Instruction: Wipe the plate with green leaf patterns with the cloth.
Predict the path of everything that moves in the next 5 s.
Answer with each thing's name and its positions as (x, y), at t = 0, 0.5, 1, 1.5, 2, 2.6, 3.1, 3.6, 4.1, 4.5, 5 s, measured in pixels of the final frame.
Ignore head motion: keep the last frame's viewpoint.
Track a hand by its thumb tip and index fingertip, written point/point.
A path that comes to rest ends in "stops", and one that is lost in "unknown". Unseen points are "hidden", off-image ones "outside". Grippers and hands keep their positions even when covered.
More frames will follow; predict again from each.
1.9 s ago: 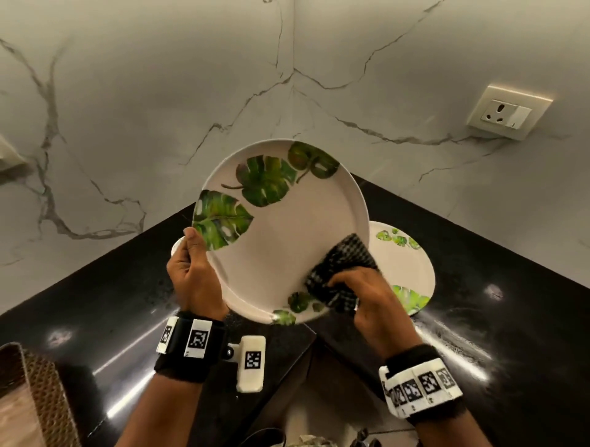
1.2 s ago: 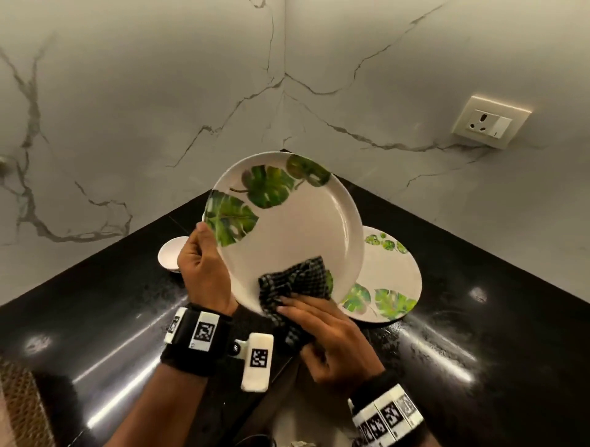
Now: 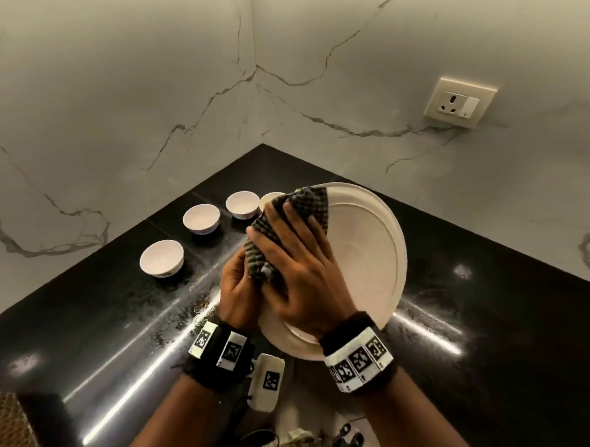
white plate with green leaf pattern: (330, 269) (301, 269) (297, 259) (299, 235) (280, 210) (270, 195) (284, 217) (306, 284) (317, 232) (310, 263) (319, 257)
dark checkered cloth: (287, 226) (360, 214) (357, 206) (308, 235) (271, 267) (288, 262) (367, 226) (314, 206) (427, 206) (374, 211) (428, 226)
left hand: (264, 251)/(275, 238) (214, 244)/(238, 257) (207, 248)/(231, 251) (206, 234)/(226, 234) (193, 223)/(219, 220) (180, 215)/(199, 211) (194, 225)/(216, 221) (261, 239)/(263, 263) (234, 269)/(242, 248) (265, 273)/(272, 265) (259, 291)/(257, 253)
right hand: (266, 273)/(256, 228) (336, 229)/(356, 197) (342, 229)/(357, 195) (295, 272)/(291, 235) (265, 314)/(248, 284) (259, 308)/(247, 273) (374, 221)/(381, 200) (313, 218)/(304, 202) (440, 187)/(411, 194) (371, 205)/(363, 202) (425, 201)/(406, 215)

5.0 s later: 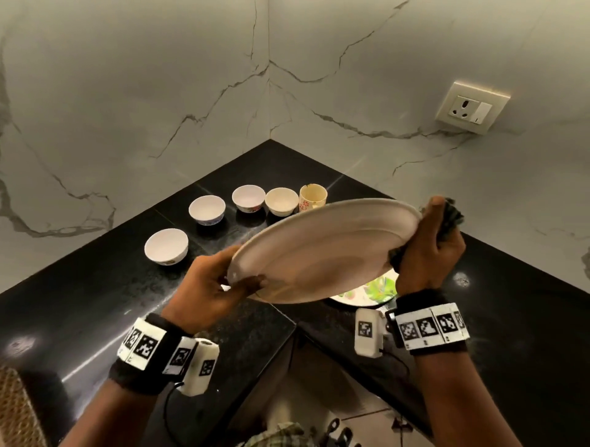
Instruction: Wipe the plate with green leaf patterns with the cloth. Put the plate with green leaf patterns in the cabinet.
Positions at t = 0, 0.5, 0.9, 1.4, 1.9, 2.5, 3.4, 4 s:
white plate with green leaf pattern: (327, 251) (289, 235) (283, 254) (314, 274) (266, 262) (126, 306) (158, 276) outside
dark checkered cloth: (437, 226) (325, 264) (347, 274) (283, 290) (300, 313) (265, 278) (270, 295) hidden
left hand: (266, 280)/(265, 243) (283, 265)/(284, 253) (192, 223)/(233, 233) (240, 253)/(249, 239) (190, 256)/(194, 241) (13, 361)/(14, 338) (38, 311)/(43, 291) outside
right hand: (436, 201)/(416, 215) (293, 274)/(296, 245) (314, 298)/(309, 279) (278, 310)/(268, 258) (303, 328)/(294, 282) (273, 278)/(260, 262) (258, 264)/(262, 231) outside

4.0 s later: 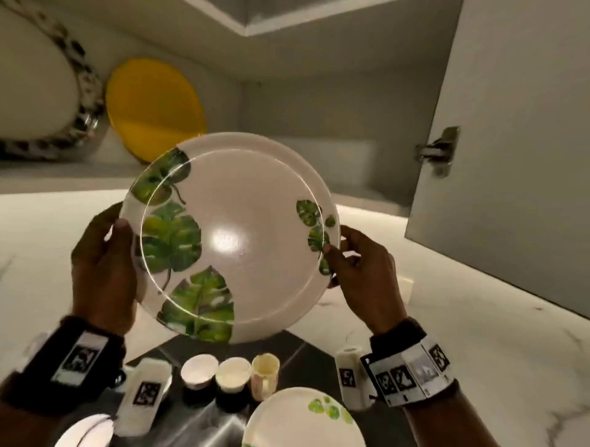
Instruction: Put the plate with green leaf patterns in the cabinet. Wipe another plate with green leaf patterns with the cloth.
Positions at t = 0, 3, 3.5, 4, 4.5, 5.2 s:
white plate with green leaf pattern: (230, 238) (389, 139) (387, 137) (384, 135) (384, 135) hidden
left hand: (121, 223)/(132, 205) (339, 123)/(325, 137) (328, 113)/(309, 126) (314, 135)/(303, 151) (275, 268)/(276, 259) outside

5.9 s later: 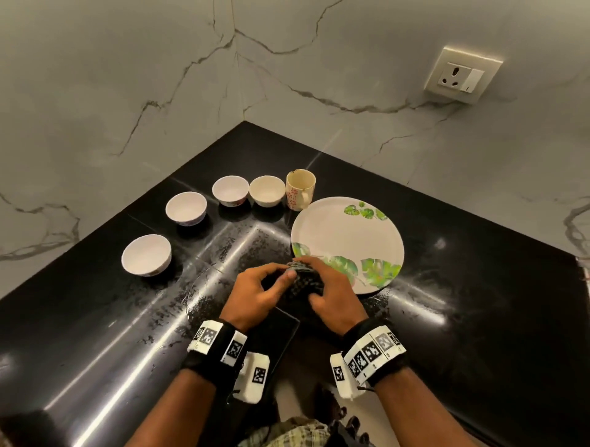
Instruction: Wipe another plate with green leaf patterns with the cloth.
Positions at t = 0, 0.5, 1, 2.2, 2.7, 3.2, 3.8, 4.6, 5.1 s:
white plate with green leaf pattern: (348, 244) (347, 244) (333, 265) (224, 279) (197, 247) (131, 239) (133, 228) (225, 257) (170, 277)
dark checkered cloth: (302, 280) (387, 261) (385, 253) (186, 230) (152, 305) (150, 328) (162, 333) (157, 271) (254, 239)
left hand: (294, 274)/(297, 270) (308, 262)/(294, 262) (288, 258)/(284, 264) (116, 315)/(153, 310) (82, 302)/(124, 282) (23, 307)/(66, 273) outside/(33, 288) (108, 276)/(159, 261) (30, 304)/(98, 322)
right hand: (310, 297)/(294, 260) (384, 261)/(395, 250) (379, 253)/(389, 238) (220, 239)/(200, 206) (183, 313)/(145, 277) (178, 336)/(140, 317) (182, 342)/(146, 332) (191, 269)/(148, 248) (274, 248)/(255, 221)

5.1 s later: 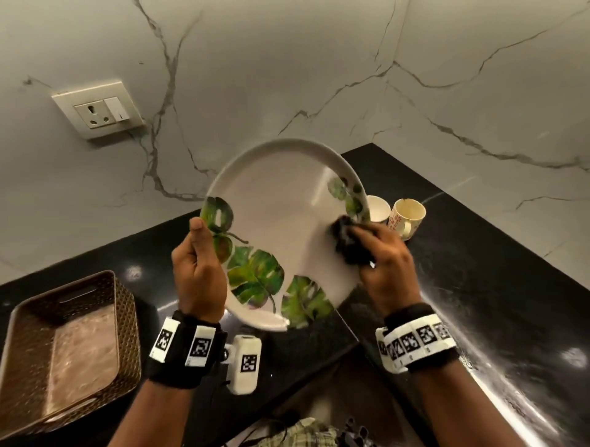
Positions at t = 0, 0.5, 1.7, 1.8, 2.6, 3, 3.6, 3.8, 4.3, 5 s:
white plate with green leaf pattern: (285, 234) (295, 213) (299, 238) (331, 251) (350, 245) (325, 217) (304, 197) (309, 215) (314, 210) (333, 279)
dark checkered cloth: (349, 240) (283, 298) (426, 222) (378, 212) (363, 182) (350, 228) (341, 249) (418, 194) (310, 258) (325, 194)
left hand: (196, 222)/(223, 252) (212, 211)/(237, 241) (234, 234)/(250, 242) (260, 238)/(277, 243) (273, 223)/(291, 240) (234, 232)/(258, 225) (214, 228)/(231, 213) (215, 237)/(234, 223) (239, 234)/(279, 229) (294, 233)/(293, 257)
right hand: (361, 259)/(354, 228) (295, 310)/(275, 284) (405, 223)/(429, 206) (350, 226)/(375, 195) (346, 214)/(353, 168) (341, 252)/(338, 226) (338, 272)/(333, 242) (404, 215)/(427, 181) (301, 290)/(292, 264) (323, 209)/(318, 187)

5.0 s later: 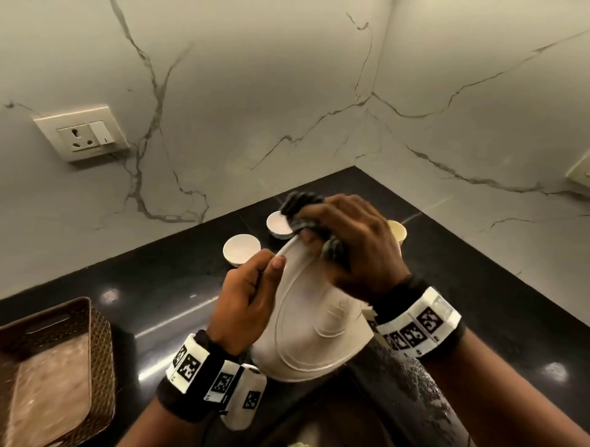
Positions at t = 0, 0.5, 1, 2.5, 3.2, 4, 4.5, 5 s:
white plate with green leaf pattern: (318, 304) (327, 252) (289, 250) (321, 272) (290, 262) (221, 286) (165, 300) (174, 298)
dark checkered cloth: (310, 219) (434, 187) (298, 287) (308, 348) (365, 267) (294, 318) (279, 327) (277, 328)
left hand: (279, 259)/(279, 282) (259, 293)/(258, 262) (280, 299)/(287, 274) (246, 259)/(255, 240) (220, 260)/(226, 235) (161, 303)/(149, 286) (96, 333)/(77, 316) (105, 326)/(88, 310)
right hand: (308, 235)/(302, 213) (449, 162)/(423, 175) (283, 305)/(288, 266) (300, 328)/(272, 312) (369, 241)/(369, 232) (303, 298)/(297, 300) (274, 342)/(284, 321) (268, 338)/(283, 313)

